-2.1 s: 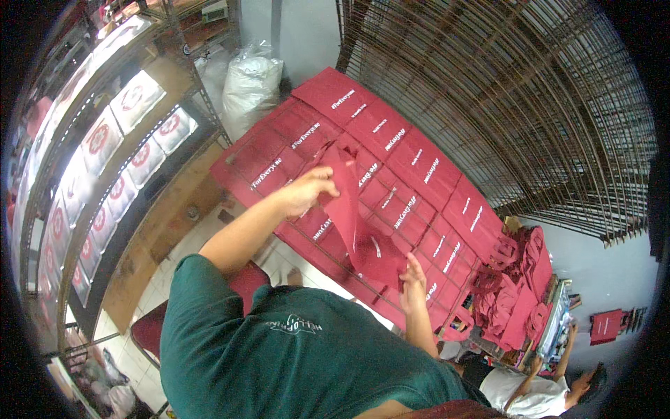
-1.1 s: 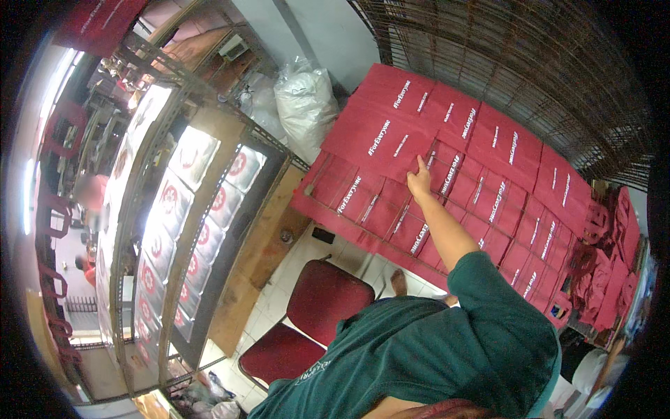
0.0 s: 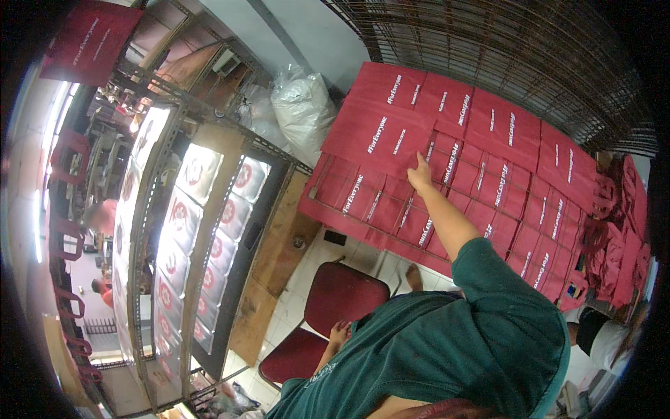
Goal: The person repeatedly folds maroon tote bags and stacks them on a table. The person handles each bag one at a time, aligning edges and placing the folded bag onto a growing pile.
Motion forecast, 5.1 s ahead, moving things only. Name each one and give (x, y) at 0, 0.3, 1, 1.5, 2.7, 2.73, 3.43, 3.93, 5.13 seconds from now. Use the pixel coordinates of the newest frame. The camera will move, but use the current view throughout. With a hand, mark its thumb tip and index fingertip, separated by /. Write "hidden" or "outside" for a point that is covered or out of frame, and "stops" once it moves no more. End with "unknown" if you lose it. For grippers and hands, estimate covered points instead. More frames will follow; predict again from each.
maroon printed tote bag: hidden hidden hidden hidden (631, 270) (628, 268) (618, 342) hidden (471, 154)
left hand: (349, 321)/(345, 318) (348, 320)/(344, 317) (380, 283)/(381, 275) (405, 280)/(402, 272) (402, 308)/(402, 298) (400, 309)/(401, 299) (563, 264)/(564, 274) (603, 309)/(620, 268) (413, 164)/(404, 139)
right hand: (410, 168)/(419, 152) (412, 175)/(422, 157) (557, 298)/(562, 296) (516, 333)/(523, 331) (623, 290)/(617, 288) (622, 286)/(617, 287) unknown

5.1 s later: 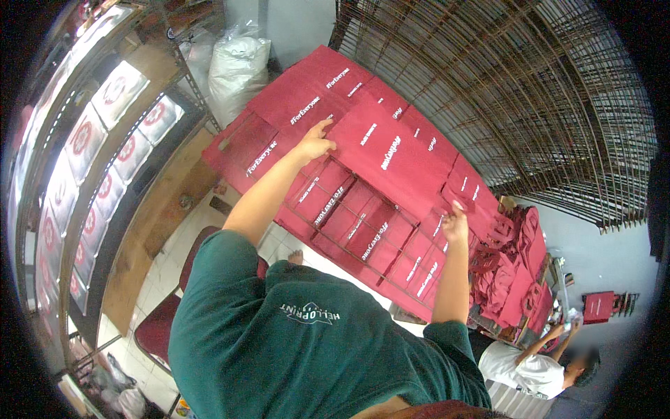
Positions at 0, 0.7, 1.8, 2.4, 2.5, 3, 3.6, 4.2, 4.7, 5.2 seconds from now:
maroon printed tote bag: (392, 155) (369, 154) stops
maroon printed tote bag: hidden hidden hidden hidden hidden hidden (518, 293) (558, 291) (520, 290) (518, 236)
left hand: (334, 146)/(333, 122) (315, 151)/(314, 140) (308, 149)/(309, 141) (301, 161)/(297, 147) (303, 174)/(301, 162) (340, 222)/(339, 207) (348, 275)/(343, 259) (461, 277)/(456, 281) (500, 252)/(499, 251) (527, 171)/(532, 170)
right hand: (455, 206)/(454, 202) (430, 204)/(431, 202) (423, 215)/(427, 222) (434, 258)/(438, 258) (438, 281)/(441, 281) (479, 322)/(480, 324) (511, 301)/(513, 303) (569, 298)/(573, 292) (548, 316)/(550, 295) (490, 310)/(492, 290)

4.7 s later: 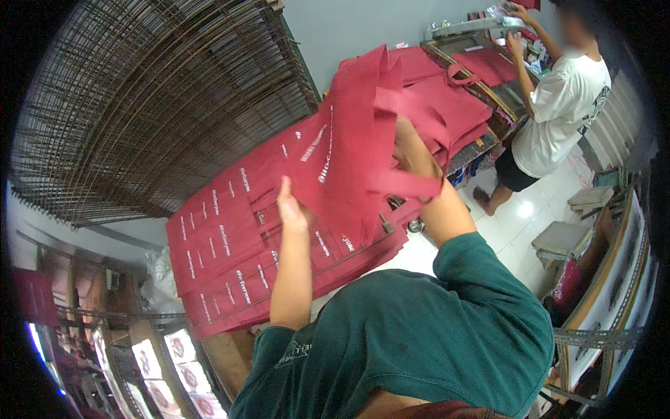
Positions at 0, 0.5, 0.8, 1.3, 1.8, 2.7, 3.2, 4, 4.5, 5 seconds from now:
maroon printed tote bag: (343, 147) (225, 180) (201, 198) (186, 233) (170, 253) (175, 256) (171, 245) (239, 195) (278, 212) (274, 213)
left hand: (283, 173)/(299, 163) (160, 187)/(169, 168) (138, 203)/(146, 184) (123, 248)/(129, 227) (119, 267)/(123, 247) (133, 280)/(136, 263) (144, 253)/(150, 237) (211, 232)/(209, 231) (259, 249)/(251, 247) (253, 251)/(243, 246)
right hand: (397, 98)/(365, 92) (368, 191)/(351, 177) (342, 207)/(330, 193) (322, 222)/(314, 223) (286, 235)/(282, 222) (292, 214)/(287, 204) (304, 273)/(303, 292) (297, 154)/(293, 151) (338, 168)/(341, 169) (344, 166)/(346, 165)

